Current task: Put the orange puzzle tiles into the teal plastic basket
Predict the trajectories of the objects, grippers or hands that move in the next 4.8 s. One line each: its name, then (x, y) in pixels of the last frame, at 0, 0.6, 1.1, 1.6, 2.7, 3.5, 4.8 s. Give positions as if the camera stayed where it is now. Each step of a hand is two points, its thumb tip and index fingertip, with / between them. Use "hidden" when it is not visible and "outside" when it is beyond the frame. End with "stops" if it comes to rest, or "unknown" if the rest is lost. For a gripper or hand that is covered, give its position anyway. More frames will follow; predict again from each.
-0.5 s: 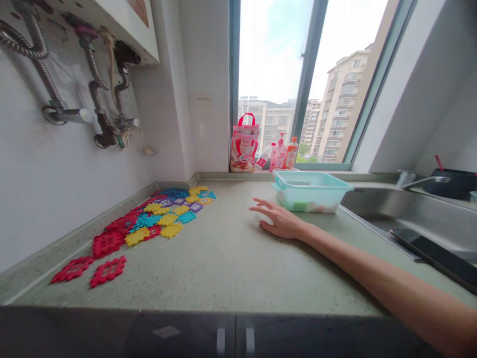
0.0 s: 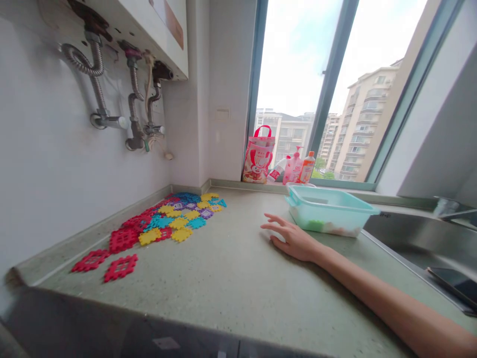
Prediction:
right hand: (274, 238)/(261, 229) (268, 239)/(260, 227) (200, 270)/(190, 239) (177, 246)/(174, 239) (190, 216)/(183, 213) (206, 216)/(202, 208) (207, 214)/(206, 214)

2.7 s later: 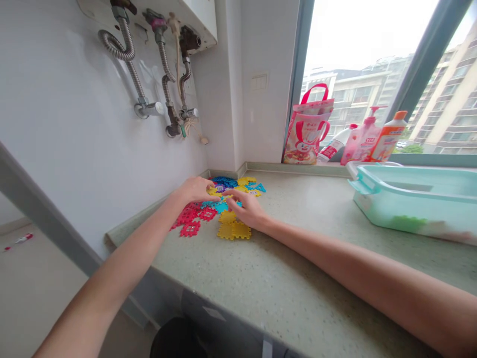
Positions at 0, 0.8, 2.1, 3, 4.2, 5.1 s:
purple puzzle tile: hidden (245, 199) hidden (248, 198) (258, 197) (258, 197)
left hand: (221, 199)/(215, 190) (220, 196)/(219, 193) (245, 206)/(249, 207) (227, 203)/(230, 198) (229, 197)/(225, 198) (229, 204)/(227, 204)
right hand: (228, 199)/(221, 196) (244, 200)/(240, 191) (245, 198)/(244, 198) (245, 201)/(240, 201) (271, 186)/(261, 181) (270, 186)/(263, 181)

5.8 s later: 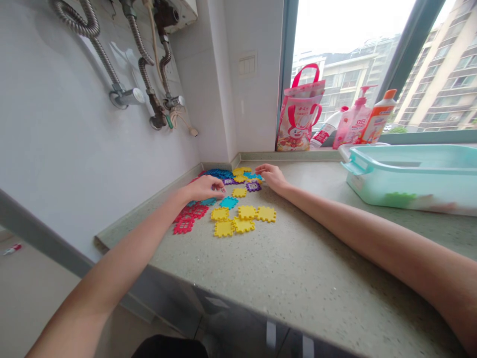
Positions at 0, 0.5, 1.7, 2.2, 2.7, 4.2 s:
small white tile insert: (221, 191) (203, 151) (325, 218) (310, 228) (306, 233) (302, 234)
left hand: (224, 195)/(224, 192) (201, 154)/(204, 153) (179, 231)/(175, 204) (180, 236)/(187, 214) (179, 239)/(186, 213) (221, 183)/(227, 183)
right hand: (262, 175)/(255, 172) (259, 172)/(255, 171) (326, 213)/(330, 227) (314, 225)/(320, 239) (309, 235)/(318, 247) (310, 227)/(312, 242)

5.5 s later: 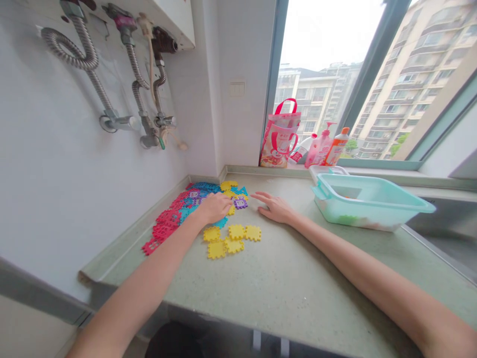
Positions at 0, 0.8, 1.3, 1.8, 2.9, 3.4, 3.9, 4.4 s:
purple puzzle tile: (241, 203) (259, 207) (274, 187) (272, 183) (246, 208) (246, 208) (246, 208) hidden
yellow puzzle tile: (253, 233) (253, 233) (253, 233) (253, 233) (253, 233) (272, 239) (273, 242) (274, 233)
left hand: (230, 206)/(233, 206) (240, 211)/(243, 202) (242, 211)/(245, 195) (236, 206)/(239, 191) (242, 271)/(241, 246) (232, 213)/(226, 219) (243, 215)/(253, 208) (237, 200)/(236, 195)
right hand: (261, 209)/(252, 197) (255, 209)/(253, 207) (269, 189)/(271, 186) (267, 185)/(270, 180) (271, 234)/(262, 215) (270, 256)/(263, 220) (266, 267)/(253, 231) (271, 247)/(261, 222)

